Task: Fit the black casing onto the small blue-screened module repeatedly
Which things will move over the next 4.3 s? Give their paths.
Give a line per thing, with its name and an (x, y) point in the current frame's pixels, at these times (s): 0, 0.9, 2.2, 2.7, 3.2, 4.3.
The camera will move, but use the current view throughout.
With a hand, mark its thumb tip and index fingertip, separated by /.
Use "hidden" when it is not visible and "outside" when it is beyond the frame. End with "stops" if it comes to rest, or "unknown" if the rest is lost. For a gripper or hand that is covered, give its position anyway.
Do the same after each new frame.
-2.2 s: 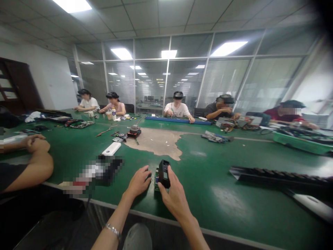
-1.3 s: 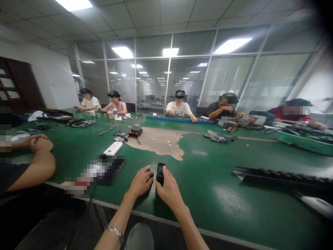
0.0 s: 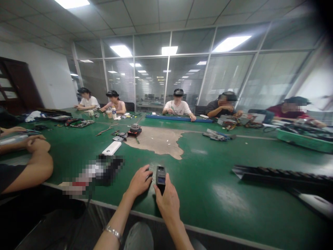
black plastic casing: (161, 178) (161, 178) (177, 183) (178, 181) (162, 173) (161, 180)
right hand: (158, 185)/(167, 174) (158, 185)/(167, 174) (173, 190)/(186, 177) (175, 186)/(185, 176) (159, 179)/(169, 167) (158, 188)/(168, 172)

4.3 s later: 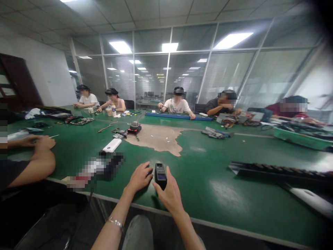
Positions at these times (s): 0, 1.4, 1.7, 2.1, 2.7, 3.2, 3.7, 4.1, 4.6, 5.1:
black plastic casing: (161, 175) (177, 173) (176, 178) (176, 178) (177, 177) (162, 168) (160, 174) (161, 175) (161, 174) (176, 172)
right hand: (157, 183)/(167, 168) (174, 178)/(180, 170) (173, 184)/(181, 176) (173, 185)/(186, 173) (174, 180)/(182, 172) (159, 174)/(168, 164) (158, 180)/(166, 170) (157, 181)/(167, 168) (157, 180)/(167, 170) (172, 176)/(182, 167)

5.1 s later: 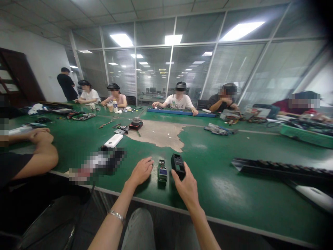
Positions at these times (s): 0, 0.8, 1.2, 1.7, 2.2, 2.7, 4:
black plastic casing: (178, 167) (178, 173) (177, 173) (165, 165) (162, 163) (162, 169) (174, 160)
right hand: (174, 170)/(184, 162) (174, 180)/(187, 167) (175, 179)/(184, 167) (163, 171)/(174, 160) (159, 168)/(170, 158) (159, 174)/(169, 162) (170, 167)/(182, 159)

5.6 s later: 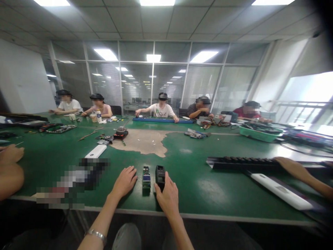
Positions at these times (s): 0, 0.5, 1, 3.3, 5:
black plastic casing: (160, 177) (154, 172) (144, 169) (159, 177) (157, 170)
right hand: (158, 184)/(166, 172) (153, 179)/(161, 166) (141, 177)/(150, 163) (156, 183)/(163, 173) (155, 176)/(161, 167)

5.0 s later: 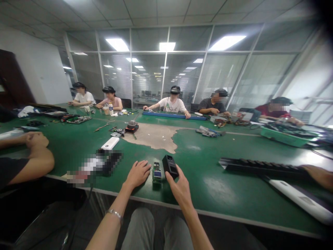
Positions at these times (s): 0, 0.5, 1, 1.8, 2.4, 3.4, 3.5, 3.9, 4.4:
black plastic casing: (170, 167) (159, 166) (157, 169) (157, 170) (157, 168) (172, 174) (172, 174) (172, 174) (162, 166)
right hand: (169, 173)/(174, 164) (156, 171)/(163, 163) (155, 173)/(162, 164) (152, 175)/(163, 168) (153, 171)/(159, 168) (169, 179)/(178, 173) (168, 179)/(180, 172) (170, 179)/(180, 169) (161, 169)/(169, 162)

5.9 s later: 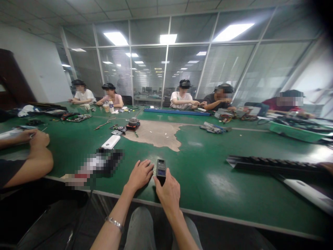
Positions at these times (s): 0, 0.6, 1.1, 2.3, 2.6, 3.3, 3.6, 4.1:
black plastic casing: (161, 171) (177, 167) (179, 174) (178, 173) (165, 165) (160, 169) stops
right hand: (157, 177)/(167, 169) (175, 172)/(182, 163) (177, 181)/(185, 172) (177, 178)/(183, 167) (163, 170)/(172, 160) (158, 175)/(165, 165) (156, 178)/(168, 167) (158, 177)/(167, 168)

